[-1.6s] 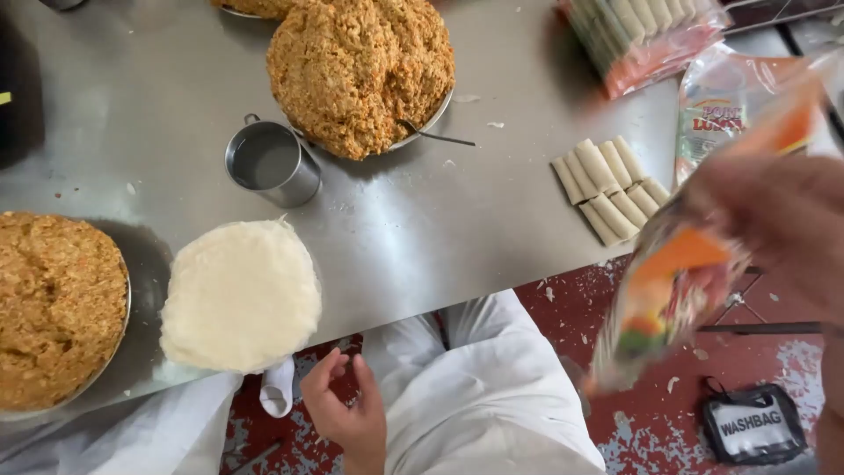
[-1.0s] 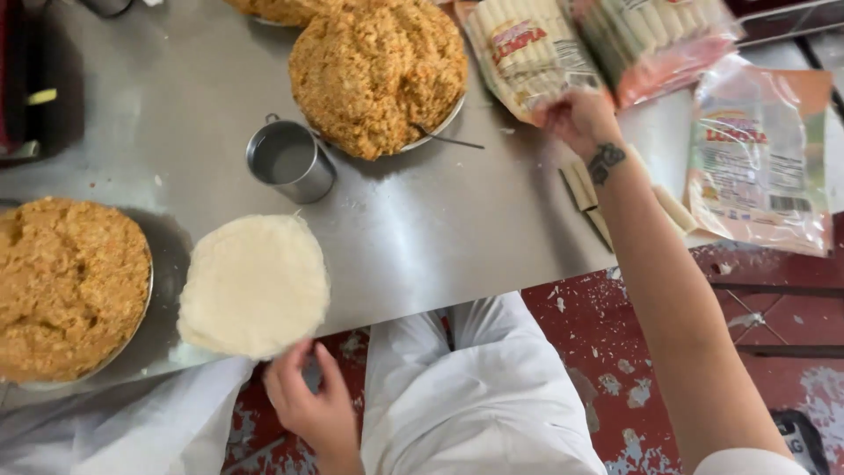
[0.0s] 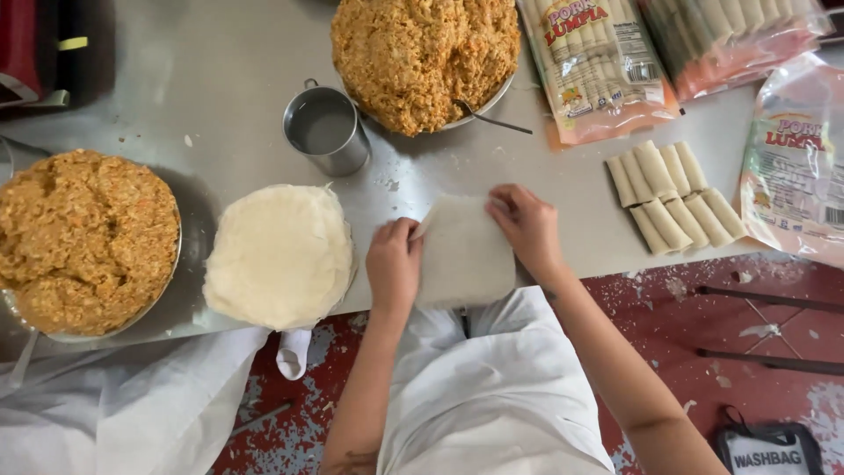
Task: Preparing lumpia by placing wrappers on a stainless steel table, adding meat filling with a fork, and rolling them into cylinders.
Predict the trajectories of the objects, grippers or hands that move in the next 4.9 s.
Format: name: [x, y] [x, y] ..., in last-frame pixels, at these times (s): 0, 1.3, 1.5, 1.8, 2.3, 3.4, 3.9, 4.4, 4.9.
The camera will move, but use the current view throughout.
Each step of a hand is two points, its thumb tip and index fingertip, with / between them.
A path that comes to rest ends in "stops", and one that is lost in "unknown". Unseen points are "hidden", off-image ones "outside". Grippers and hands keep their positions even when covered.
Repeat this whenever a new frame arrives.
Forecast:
metal fork: [491, 120] [491, 120] [491, 120] [480, 108] [502, 86] [492, 98] [492, 261] [487, 264] [493, 118]
thin lumpia wrapper: [464, 251] [453, 244] [452, 249] [453, 247] [453, 247] [453, 247] [453, 247] [453, 247] [449, 232]
left hand: [422, 238]/[416, 224] [483, 287]/[418, 231] [481, 291]/[416, 232] [483, 269]/[434, 219] [482, 265]/[442, 217] [478, 266]/[442, 219] [423, 309]/[415, 252] [433, 292]/[435, 261] [458, 254]/[449, 222]
right hand: [489, 210]/[495, 205] [463, 208]/[443, 179] [437, 225]/[414, 196] [490, 132]/[476, 113] [525, 92]/[495, 81] [517, 92]/[483, 98] [505, 260]/[498, 258] [500, 258]/[497, 255] [469, 223]/[457, 192]

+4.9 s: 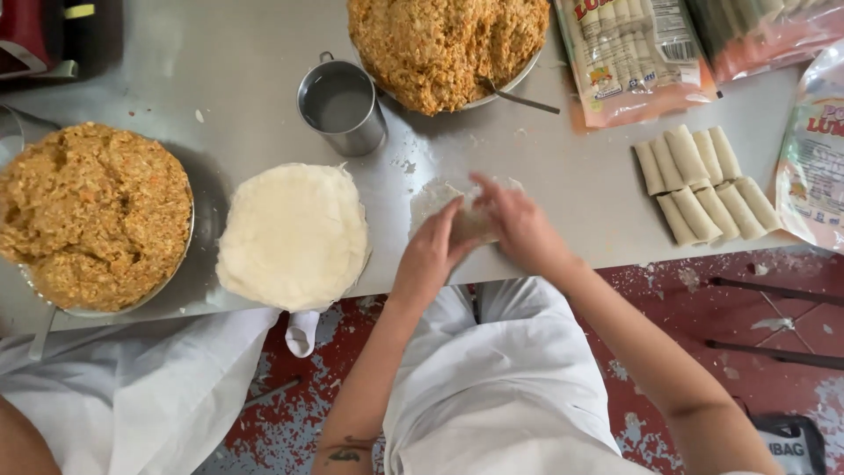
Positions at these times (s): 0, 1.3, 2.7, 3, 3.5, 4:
thin lumpia wrapper: [470, 216] [471, 217] [462, 205] [464, 203] [458, 184] [482, 245]
left hand: [476, 240]/[469, 206] [443, 242]/[409, 224] [463, 225]/[463, 209] [459, 204]/[458, 194] [446, 179]/[448, 171] [473, 253]/[473, 241]
right hand: [489, 208]/[478, 175] [506, 228]/[531, 222] [474, 224]/[474, 205] [477, 198]/[478, 192] [474, 173]/[469, 167] [488, 253]/[482, 236]

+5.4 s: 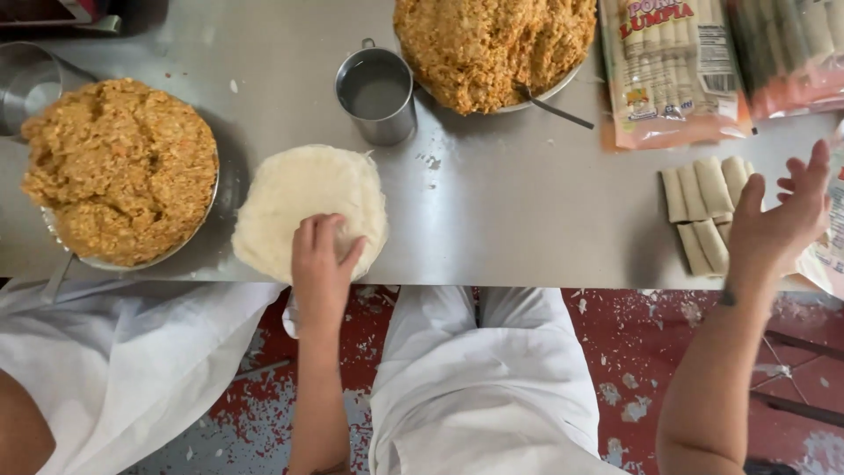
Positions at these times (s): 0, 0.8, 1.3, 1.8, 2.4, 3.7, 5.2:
thin lumpia wrapper: hidden [318, 213] [433, 233] [459, 231] [466, 235] [492, 257] [265, 371]
thin lumpia wrapper: hidden hidden hidden hidden hidden [524, 279] [303, 210]
left hand: [357, 237]/[343, 227] [340, 232]/[341, 235] [473, 247]/[477, 235] [494, 271]/[496, 256] [500, 277]/[510, 267] [501, 241]/[493, 223] [241, 356]/[256, 354]
right hand: [759, 182]/[812, 147] [476, 255]/[466, 251] [475, 253]/[476, 233] [512, 285]/[512, 265] [504, 284]/[524, 245] [533, 256]/[528, 232] [369, 222]/[368, 189]

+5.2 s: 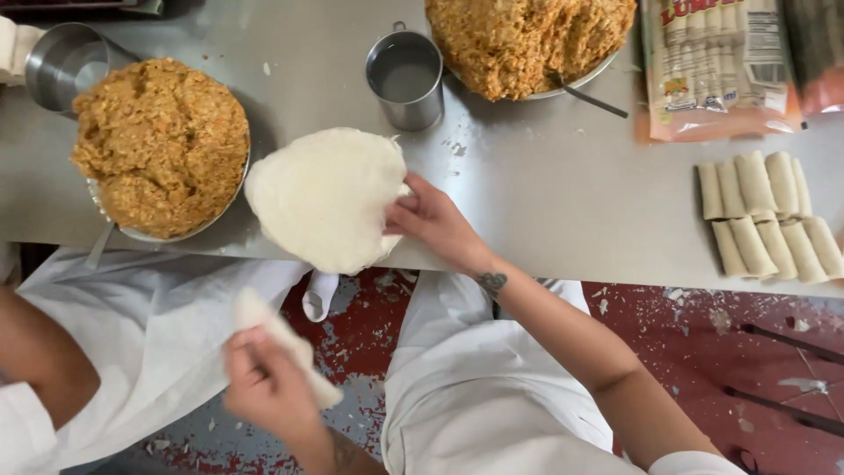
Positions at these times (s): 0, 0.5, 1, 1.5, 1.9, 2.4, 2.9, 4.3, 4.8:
metal fork: [589, 99] [589, 99] [589, 99] [589, 99] [589, 99] [589, 99] [581, 76] [556, 250] [559, 254]
thin lumpia wrapper: [285, 348] [526, 272] [522, 222] [512, 235] stops
left hand: [262, 334]/[277, 332] [481, 259]/[469, 257] [527, 272]/[508, 216] [532, 309]/[524, 249] [523, 277]/[479, 216] [525, 286]/[475, 219] [529, 254]/[492, 191] [484, 272]/[486, 227] [516, 285]/[516, 246]
right hand: [391, 209]/[391, 177] [561, 242]/[560, 233] [538, 184]/[531, 161] [382, 117]/[395, 88] [528, 214]/[509, 179] [499, 219]/[479, 190] [588, 85]/[571, 81] [579, 262]/[565, 258] [576, 243]/[572, 241]

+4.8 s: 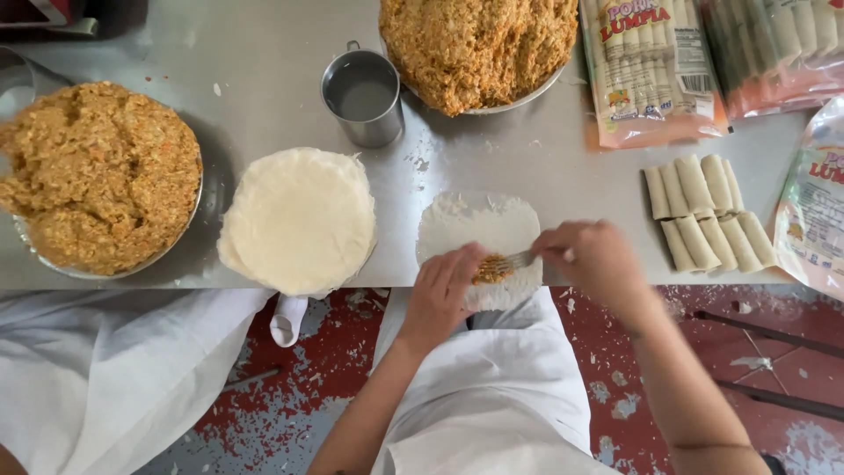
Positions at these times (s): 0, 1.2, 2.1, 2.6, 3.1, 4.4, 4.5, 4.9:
metal fork: [527, 257] [545, 105] stops
thin lumpia wrapper: [479, 248] [483, 228] [485, 229] [484, 220] [483, 220] [483, 204] [488, 244] [500, 257]
dollop of orange meat filling: [492, 269] [486, 248] [489, 249] hidden hidden hidden hidden hidden
left hand: [489, 291]/[485, 253] [459, 245]/[466, 241] [460, 259]/[455, 256] [498, 265]/[494, 238] [475, 237]/[477, 223] [477, 217]/[480, 205] [482, 248]/[487, 238] [490, 264]/[491, 242]
right hand: [542, 245]/[538, 244] [520, 244]/[510, 233] [520, 246]/[539, 246] [500, 253]/[495, 245] [502, 232]/[499, 225] [490, 215]/[487, 201] [496, 250]/[492, 234] [498, 269]/[502, 239]

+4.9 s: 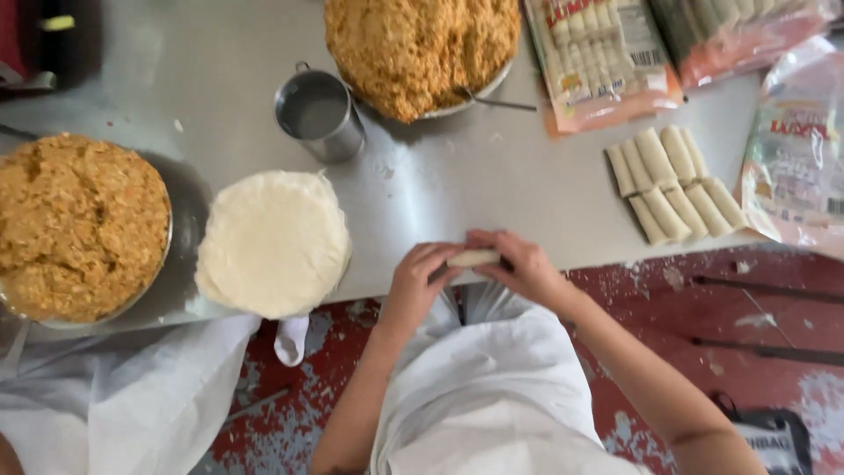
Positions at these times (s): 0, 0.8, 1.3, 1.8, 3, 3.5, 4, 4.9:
thin lumpia wrapper: [472, 257] [589, 199] [676, 155] stops
thin lumpia wrapper: [273, 243] [273, 243] [278, 239] [308, 258] [370, 235] [436, 242] [438, 243] [458, 242]
left hand: [465, 265]/[463, 243] [333, 263]/[315, 243] [312, 250]/[317, 251] [364, 249]/[354, 247] [401, 277]/[404, 261] [470, 280]/[471, 266] [467, 298]/[472, 289] [498, 283]/[508, 271]
right hand: [473, 269]/[473, 240] [676, 154]/[726, 108] [448, 250]/[443, 229] [377, 253]/[371, 226] [432, 217]/[424, 224] [503, 291]/[486, 282] [481, 306]/[471, 296] [511, 281]/[512, 282]

